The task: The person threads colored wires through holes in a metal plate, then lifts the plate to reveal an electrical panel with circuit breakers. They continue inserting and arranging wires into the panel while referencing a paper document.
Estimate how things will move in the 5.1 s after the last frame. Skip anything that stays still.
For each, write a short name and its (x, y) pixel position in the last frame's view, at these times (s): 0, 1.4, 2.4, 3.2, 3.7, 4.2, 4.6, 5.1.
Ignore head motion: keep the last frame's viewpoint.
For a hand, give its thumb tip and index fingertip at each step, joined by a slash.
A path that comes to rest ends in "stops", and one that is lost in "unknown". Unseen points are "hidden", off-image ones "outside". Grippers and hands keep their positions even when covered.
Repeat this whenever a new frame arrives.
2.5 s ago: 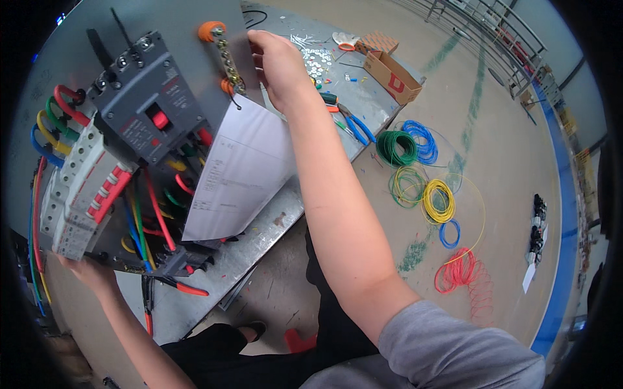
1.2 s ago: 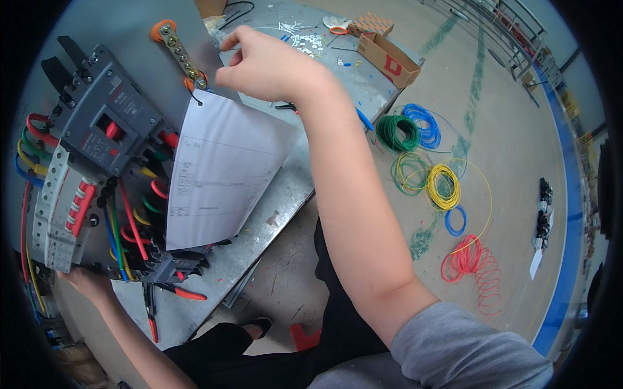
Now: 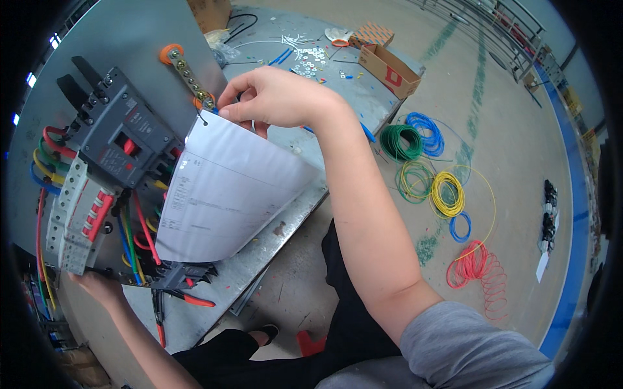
metal panel with circuit breakers and wires: (117, 185) (104, 179) (145, 182) (144, 186) (130, 192) (131, 192) (129, 194) (128, 199)
white paper document in plastic sleeve: (229, 190) (220, 188) (222, 188) (229, 197) (225, 199) (223, 201) (216, 204) (219, 205)
left hand: (67, 262)/(70, 242) (63, 260)/(68, 243) (85, 249)/(94, 235) (96, 254)/(99, 246) (77, 258)/(98, 265) stops
right hand: (225, 116)/(232, 117) (207, 106)/(207, 114) (234, 105)/(250, 115) (247, 99)/(252, 108) (246, 100)/(250, 109) (250, 99)/(254, 107) (246, 102)/(256, 111) (254, 82)/(256, 93)

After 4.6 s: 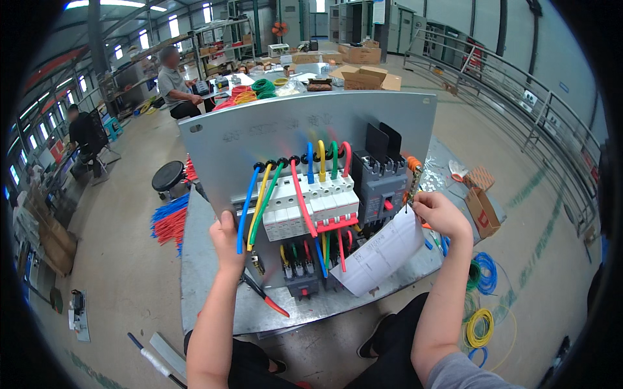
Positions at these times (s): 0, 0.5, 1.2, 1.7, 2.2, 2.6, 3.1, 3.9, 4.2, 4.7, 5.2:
metal panel with circuit breakers and wires: (311, 209) (312, 212) (307, 202) (299, 202) (306, 205) (301, 207) (315, 208) (339, 194) (360, 198) (402, 207) (401, 244)
white paper document in plastic sleeve: (383, 253) (385, 254) (386, 254) (386, 254) (386, 254) (386, 254) (386, 254) (399, 248) (417, 262) (439, 277) (463, 293)
left hand: (228, 211)/(235, 231) (226, 209)/(237, 230) (218, 217)/(224, 215) (213, 214)/(225, 207) (219, 214)/(227, 230) (214, 214)/(222, 232) (227, 210)/(234, 229) (231, 216)/(251, 234) (245, 214)/(258, 229) (248, 235)/(273, 249) (281, 252)/(303, 283)
right hand: (415, 207)/(417, 214) (423, 198)/(419, 204) (463, 194)/(451, 174) (476, 242)/(472, 219) outside outside (440, 181)/(423, 177) (441, 177)/(428, 178) (452, 185)/(438, 193) (491, 176)/(480, 183) (497, 201)/(487, 205)

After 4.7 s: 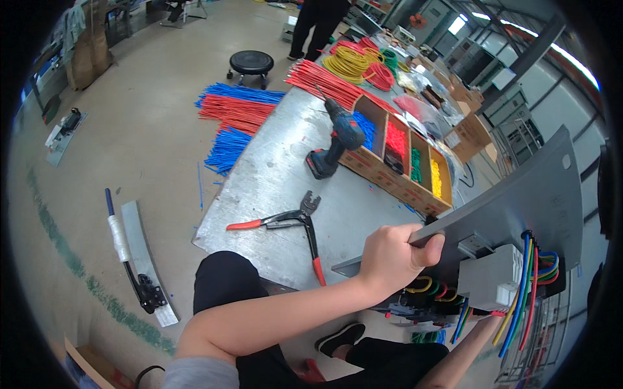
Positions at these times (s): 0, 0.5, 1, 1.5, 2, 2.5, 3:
metal panel with circuit breakers and wires: (472, 267) (447, 291) (398, 296) (372, 315) (362, 322) (359, 319) (367, 316)
white paper document in plastic sleeve: (441, 329) (448, 352) (428, 350) (409, 360) (399, 363) (396, 363) (403, 356)
left hand: (449, 239)/(418, 249) (416, 253)/(389, 281) (354, 252)/(362, 272) (335, 277)/(339, 289) (328, 286)/(331, 296) (328, 284)/(333, 296) (334, 286)/(340, 298)
right hand: (511, 289)/(500, 286) (501, 307)/(492, 304) (465, 300)/(449, 306) (434, 314)/(424, 317) (425, 321)/(414, 327) (423, 319)/(413, 323) (426, 315)/(417, 317)

